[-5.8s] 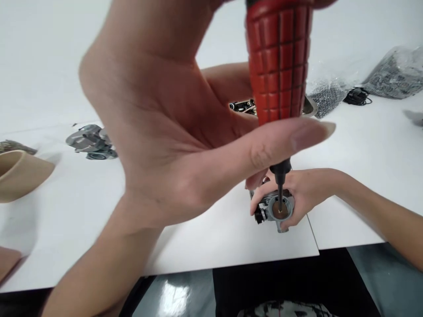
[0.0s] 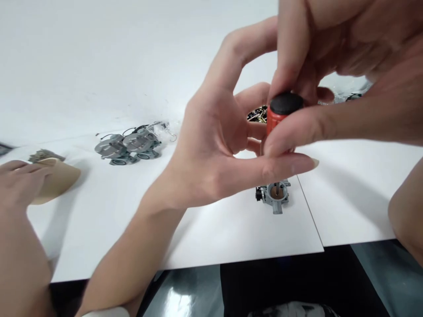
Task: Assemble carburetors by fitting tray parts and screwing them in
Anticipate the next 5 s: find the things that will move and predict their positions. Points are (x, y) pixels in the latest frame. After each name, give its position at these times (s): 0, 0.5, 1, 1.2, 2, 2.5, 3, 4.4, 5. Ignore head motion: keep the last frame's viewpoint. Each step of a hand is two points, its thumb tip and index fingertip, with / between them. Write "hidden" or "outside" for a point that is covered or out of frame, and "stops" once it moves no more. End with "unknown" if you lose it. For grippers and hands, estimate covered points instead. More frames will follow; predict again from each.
red-handled screwdriver: (282, 128) (283, 135) (274, 128) (274, 137) (264, 139) (253, 118) (269, 126) (233, 147) (233, 147)
grey carburetor with brass plate: (274, 194) (274, 194) (274, 194) (274, 194) (309, 182) hidden hidden hidden hidden
grey carburetor body: hidden hidden hidden hidden hidden hidden hidden (127, 169) (305, 183)

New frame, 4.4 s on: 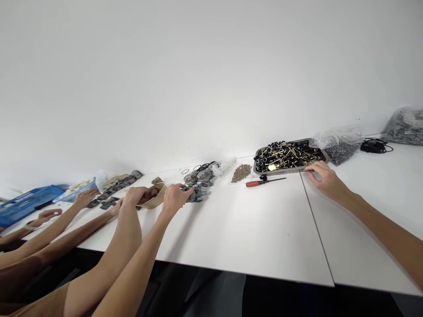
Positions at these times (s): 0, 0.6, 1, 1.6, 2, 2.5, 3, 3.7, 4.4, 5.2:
grey carburetor body: (197, 192) (305, 211) (291, 208) stops
brass shaft with black lever: hidden hidden hidden hidden (275, 150) (262, 150) (265, 149) (269, 147) (270, 184) (274, 184)
left hand: (195, 185)/(190, 188) (296, 209)/(294, 197) (282, 206)/(287, 192) (278, 198)/(281, 195) (277, 197)/(280, 194) (278, 196)/(280, 195) (277, 196)/(280, 194) (264, 181)/(265, 177) (270, 182)/(272, 181) (274, 186)/(271, 181)
right hand: (309, 172)/(305, 173) (306, 172)/(304, 175) (302, 176)/(300, 177) (282, 157)/(276, 162) (281, 148)/(277, 148) (266, 147)/(264, 145) (268, 153)/(266, 151) (269, 152)/(264, 147) (271, 184)/(269, 178) (278, 193)/(276, 197)

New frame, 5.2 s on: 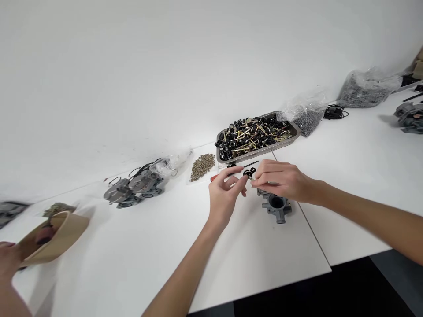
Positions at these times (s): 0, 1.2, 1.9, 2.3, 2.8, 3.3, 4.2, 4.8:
red-handled screwdriver: (228, 173) (228, 173) (228, 173) (228, 173) (228, 173) (228, 173) (225, 169) (152, 175)
grey carburetor body: (276, 203) (268, 187) (269, 188) (268, 188) (270, 186) stops
brass shaft with black lever: (250, 174) (246, 177) (240, 173) (245, 176) (246, 179) (259, 185) (258, 190) (258, 190)
left hand: (249, 176)/(244, 170) (243, 174)/(239, 174) (240, 171)/(235, 172) (244, 174)/(238, 173) (243, 178)/(239, 183) (257, 188)/(258, 194) (225, 171)/(221, 169) (145, 166)/(142, 174)
right hand: (258, 185)/(256, 191) (257, 169)/(255, 171) (256, 170)/(255, 172) (257, 170)/(254, 172) (258, 169)/(256, 170) (257, 171)/(254, 172) (250, 149)/(246, 150) (239, 149)/(240, 154)

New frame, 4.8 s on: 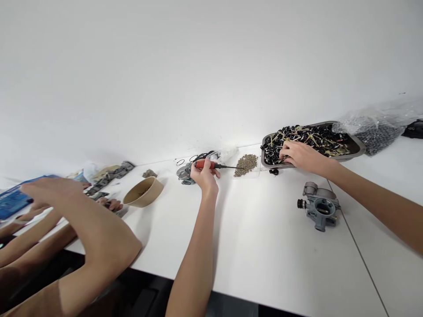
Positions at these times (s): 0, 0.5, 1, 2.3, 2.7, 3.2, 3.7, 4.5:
red-handled screwdriver: (211, 166) (213, 167) (210, 165) (213, 165) (214, 165) (218, 166) (216, 163) (261, 172)
left hand: (210, 158)/(206, 163) (212, 160)/(208, 163) (208, 159)/(204, 163) (214, 158)/(209, 164) (212, 159)/(209, 164) (218, 160)/(213, 162) (216, 159)/(212, 162) (261, 161)/(256, 169)
right hand: (285, 157)/(284, 162) (286, 156)/(283, 162) (286, 149)/(282, 153) (323, 205)/(320, 206) (321, 203)/(322, 204) (317, 192)/(314, 193) (319, 183)/(317, 184) (312, 198)/(311, 196)

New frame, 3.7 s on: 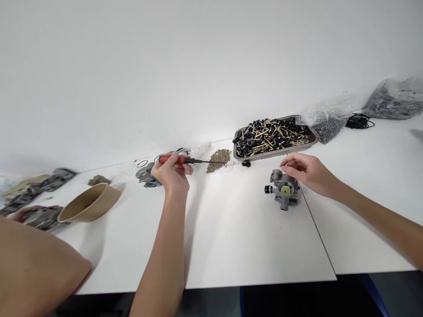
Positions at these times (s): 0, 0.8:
red-handled screwdriver: (181, 159) (230, 164)
left hand: (180, 154)/(175, 158) (225, 152)/(222, 160)
right hand: (281, 169)/(281, 170) (275, 182)/(275, 181)

